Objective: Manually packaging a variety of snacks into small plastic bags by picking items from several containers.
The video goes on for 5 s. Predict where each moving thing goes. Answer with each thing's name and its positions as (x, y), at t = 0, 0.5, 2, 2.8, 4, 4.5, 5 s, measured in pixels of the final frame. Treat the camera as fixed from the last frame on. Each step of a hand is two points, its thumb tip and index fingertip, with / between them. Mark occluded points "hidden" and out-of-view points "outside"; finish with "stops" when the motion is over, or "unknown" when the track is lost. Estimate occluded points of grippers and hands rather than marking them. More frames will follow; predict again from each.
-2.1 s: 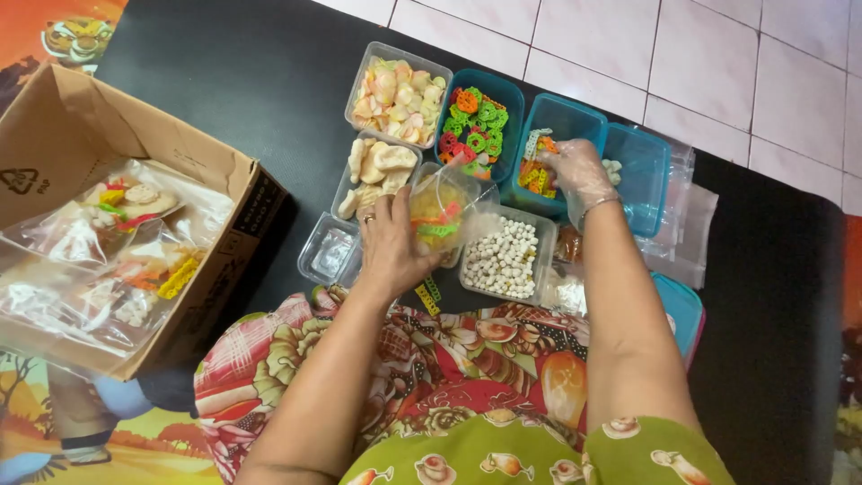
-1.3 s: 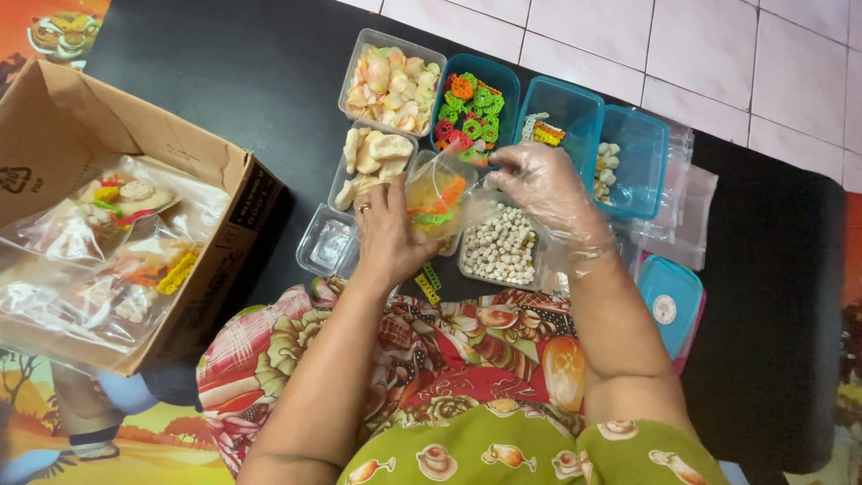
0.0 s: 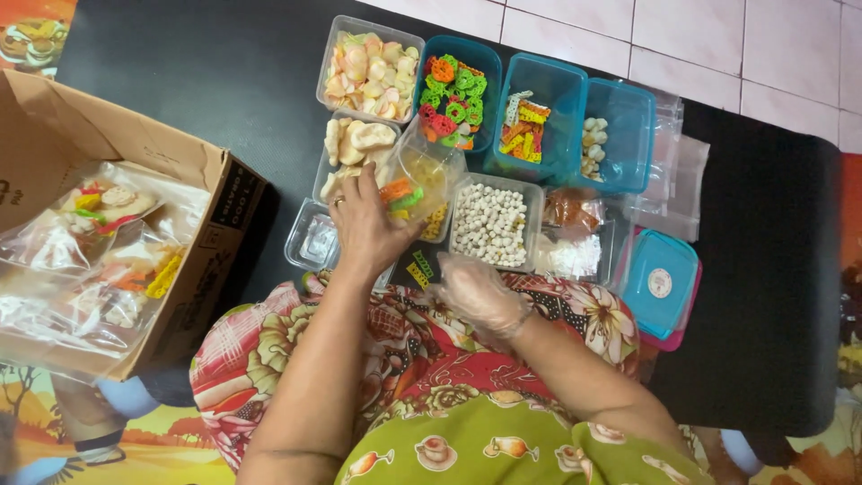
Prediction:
yellow and green lattice snack sticks: (420, 269) (412, 267) (437, 255) (470, 281) hidden hidden hidden
right hand: (426, 290)/(437, 267) (412, 263)/(420, 266) (432, 239)/(427, 235) (460, 305)/(454, 297) (433, 338)/(431, 342) (426, 293)/(425, 295) (488, 229)/(476, 215)

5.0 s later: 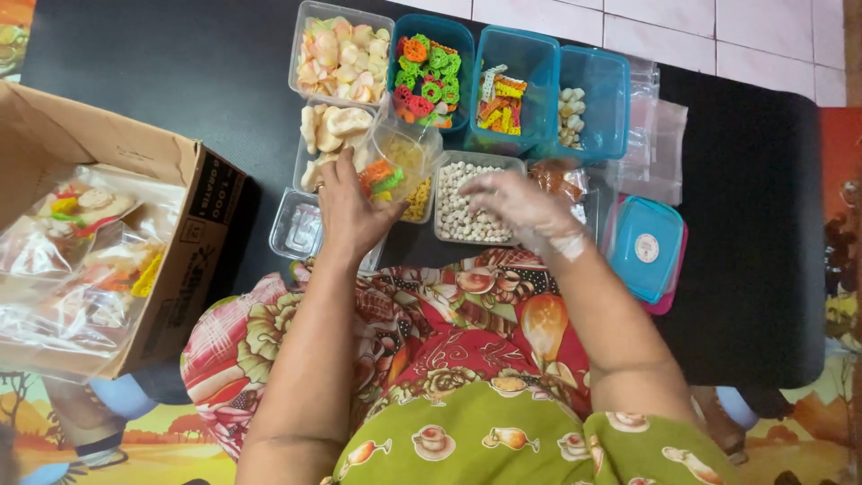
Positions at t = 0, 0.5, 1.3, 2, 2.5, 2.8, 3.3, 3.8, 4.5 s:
clear plastic bag of mixed snacks: (396, 162) (393, 159) (431, 193) (473, 313) (493, 349) (475, 338) (440, 299) (405, 251) (408, 216)
orange lattice snack stick: (376, 171) (375, 169) (415, 193) (446, 286) (461, 326) (441, 315) (415, 287) (380, 244) (386, 210)
left hand: (404, 209)/(351, 149) (400, 200)/(348, 147) (440, 244)/(398, 160) (448, 346)/(462, 289) (472, 380)/(475, 336) (452, 370)/(455, 320) (429, 338)/(433, 285) (367, 283)/(364, 244) (416, 302)/(364, 187)
right hand: (472, 204)/(460, 191) (539, 56)/(541, 30) (462, 207)/(467, 207) (543, 288)/(542, 288) (567, 366)/(552, 336) (569, 347)/(564, 304) (496, 277)/(497, 253) (467, 228)/(472, 220) (445, 211)/(449, 204)

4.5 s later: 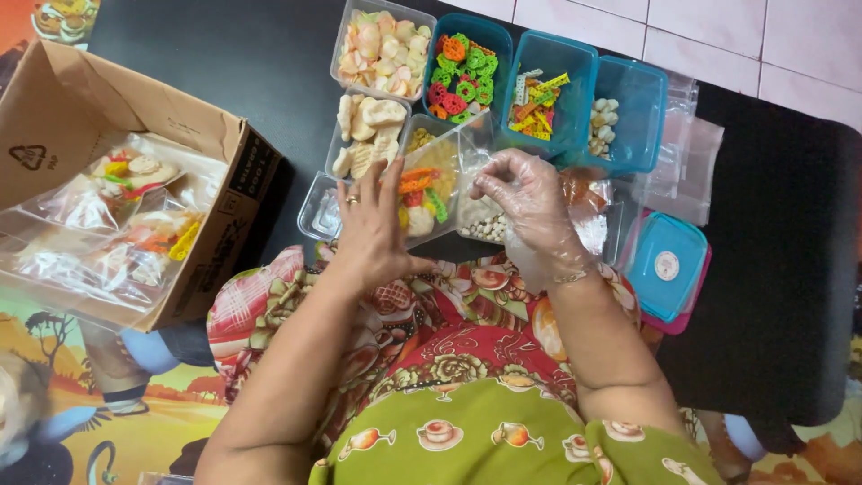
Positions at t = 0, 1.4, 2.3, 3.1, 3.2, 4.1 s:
clear plastic bag of mixed snacks: (438, 185) (361, 94) (364, 91) (370, 102) (372, 104) (388, 127)
orange lattice snack stick: (418, 178) (324, 104) (335, 106) (340, 113) (342, 114) (362, 127)
handful of pale round chips with colored edges: hidden (396, 37) (398, 25) outside (402, 27) (401, 120)
left hand: (436, 271)/(400, 153) (367, 161)/(303, 76) (372, 164)/(317, 80) (376, 171)/(322, 90) (377, 170)/(323, 88) (381, 182)/(347, 101)
right hand: (473, 182)/(478, 175) (388, 50)/(391, 32) (390, 20)/(393, 4) outside (408, 25)/(412, 5) (409, 106)/(397, 111)

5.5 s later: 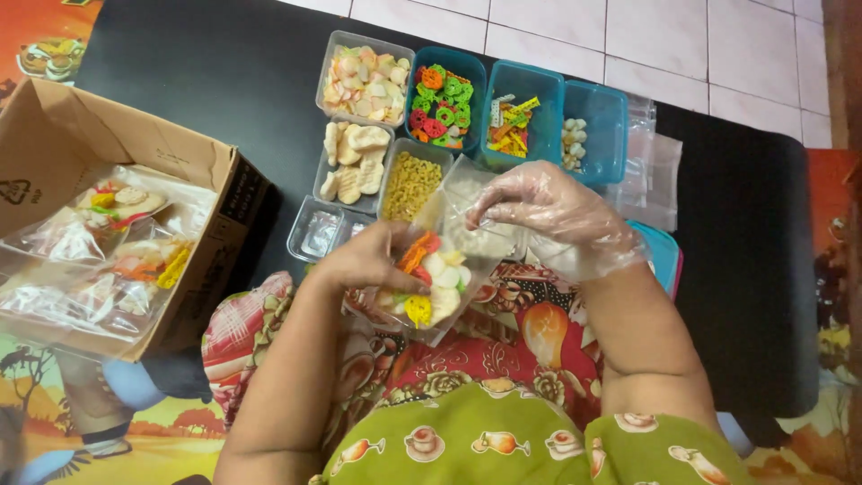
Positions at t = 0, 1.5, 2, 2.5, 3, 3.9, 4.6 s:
clear plastic bag of mixed snacks: (443, 253) (508, 344) (452, 284) (406, 263) (327, 248) (355, 256) (372, 263)
orange lattice snack stick: (418, 251) (474, 334) (423, 292) (388, 284) (299, 278) (330, 282) (353, 283)
handful of pale round chips with colored edges: (448, 271) (516, 354) (468, 295) (429, 272) (346, 247) (377, 256) (400, 265)
left hand: (418, 298)/(427, 249) (489, 387)/(488, 358) (453, 320)/(441, 303) (422, 291)/(401, 279) (340, 269)/(316, 266) (371, 277)/(350, 273) (393, 285)/(370, 277)
right hand: (490, 213)/(475, 222) (657, 311)/(659, 294) (683, 269)/(679, 265) (571, 203)/(573, 199) (572, 213)/(583, 204) (568, 214)/(576, 210) (563, 217)/(568, 214)

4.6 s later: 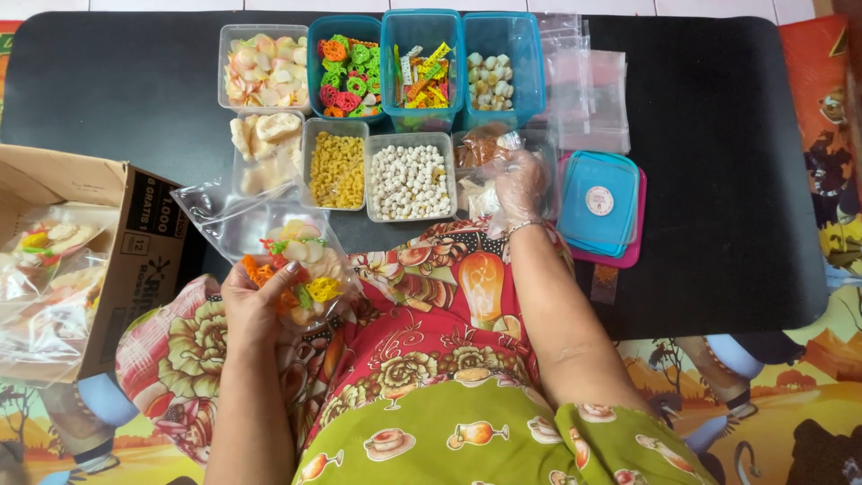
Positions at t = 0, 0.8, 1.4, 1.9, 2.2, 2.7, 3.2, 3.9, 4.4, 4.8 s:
clear plastic bag of mixed snacks: (272, 247) (263, 246) (268, 247) (268, 249) (269, 249) (272, 251) (275, 252) (279, 251) (291, 250) (286, 240)
right hand: (497, 163)/(503, 159) (496, 167)/(502, 164) (497, 167)/(499, 165) (497, 165)/(500, 163) (499, 165)/(503, 163) (525, 161)/(524, 160) (515, 163)/(514, 161) stops

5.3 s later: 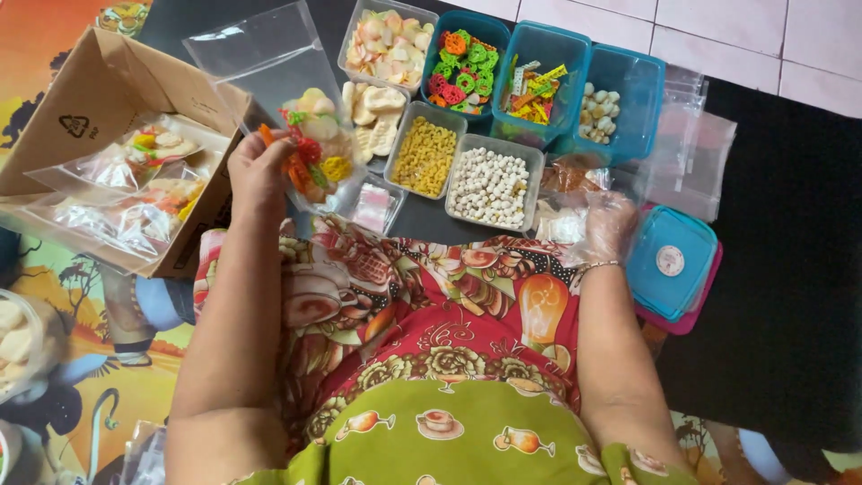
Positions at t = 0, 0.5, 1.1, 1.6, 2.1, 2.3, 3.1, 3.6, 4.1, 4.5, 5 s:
clear plastic bag of mixed snacks: (290, 121) (289, 79) (306, 65) (343, 101) stops
orange lattice snack stick: (269, 139) (274, 103) (293, 94) (310, 107) (326, 120) (332, 124) (316, 132) stops
handful of pale round chips with colored edges: (317, 115) hidden hidden hidden (339, 101) stops
left hand: (294, 141)/(286, 133) (293, 103)/(282, 101) (303, 89)/(291, 99) (328, 115)/(322, 114) (354, 139)/(324, 114) (348, 135)/(313, 103) (377, 220)/(361, 215) (384, 218)/(362, 202) (371, 203)/(365, 203) (375, 204)/(368, 206) (369, 204)/(364, 190)

